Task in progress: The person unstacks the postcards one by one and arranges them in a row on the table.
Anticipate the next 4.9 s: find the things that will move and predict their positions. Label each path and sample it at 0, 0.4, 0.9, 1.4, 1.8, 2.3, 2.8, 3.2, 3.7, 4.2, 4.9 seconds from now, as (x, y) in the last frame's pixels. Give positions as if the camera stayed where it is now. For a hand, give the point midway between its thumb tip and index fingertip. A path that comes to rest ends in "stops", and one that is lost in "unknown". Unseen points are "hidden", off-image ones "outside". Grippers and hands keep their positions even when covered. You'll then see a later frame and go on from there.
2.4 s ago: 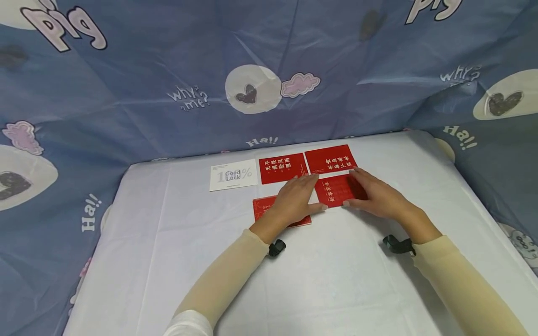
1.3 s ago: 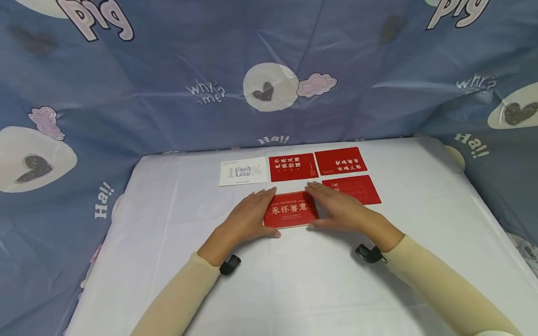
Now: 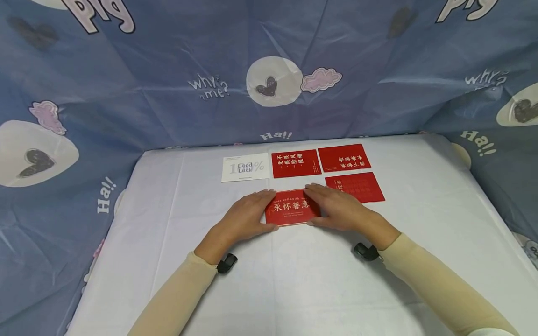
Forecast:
red postcard with one line of gold characters: (293, 207) (292, 207) (292, 208) (294, 207) (287, 205) (271, 203) (256, 200) (244, 202) (235, 201) stops
left hand: (270, 210) (270, 210) (271, 211) (271, 210) (265, 207) (248, 206) (233, 202) (221, 204) (213, 202) stops
right hand: (301, 207) (301, 207) (301, 207) (302, 207) (297, 205) (280, 203) (265, 201) (253, 202) (245, 201) stops

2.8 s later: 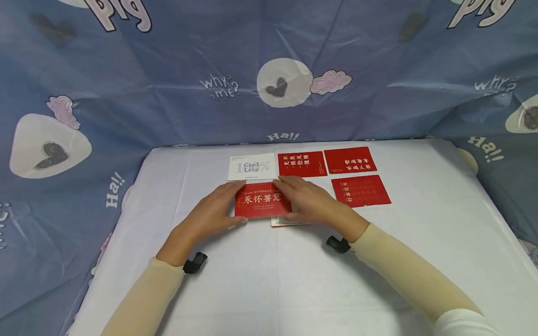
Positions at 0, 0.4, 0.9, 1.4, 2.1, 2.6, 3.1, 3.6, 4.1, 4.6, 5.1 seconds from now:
red postcard with one line of gold characters: (262, 200) (250, 201) (242, 200) stops
left hand: (240, 201) (228, 202) (219, 201) (218, 200) (220, 199) (221, 199) (222, 198) (239, 199) (259, 204) (274, 209) (275, 210)
right hand: (271, 200) (260, 201) (251, 200) (250, 201) (251, 201) (251, 201) (253, 200) (266, 203) (281, 207) (293, 209) (298, 209)

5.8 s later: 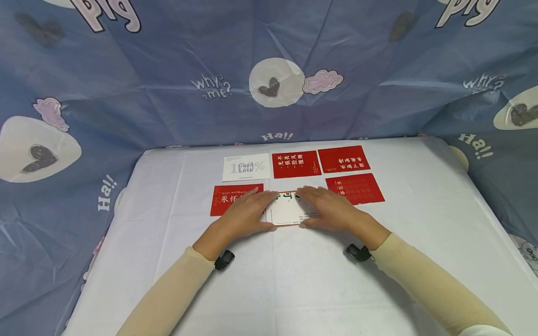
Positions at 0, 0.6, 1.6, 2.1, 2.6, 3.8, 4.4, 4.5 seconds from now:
white postcard with green characters: (292, 208) (291, 208) (291, 209) (292, 210) (290, 207) (262, 216) (242, 225) (239, 226)
left hand: (271, 212) (272, 211) (273, 210) (274, 210) (274, 209) (243, 217) (224, 225) (221, 227)
right hand: (293, 209) (293, 210) (293, 208) (294, 209) (293, 206) (268, 216) (252, 225) (248, 226)

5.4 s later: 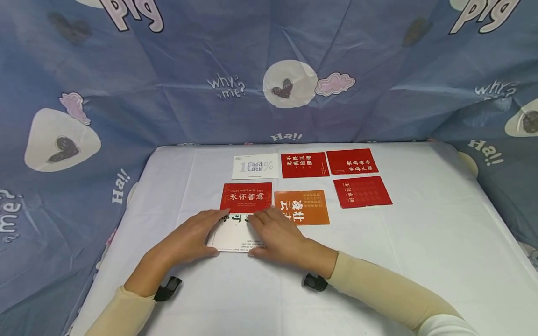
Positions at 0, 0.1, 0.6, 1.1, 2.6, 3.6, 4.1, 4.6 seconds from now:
left hand: (218, 231) (217, 232) (218, 235) (219, 235) (275, 209) (283, 208) (283, 207) (286, 202)
right hand: (244, 235) (244, 235) (244, 237) (244, 237) (295, 212) (305, 209) (306, 208) (309, 202)

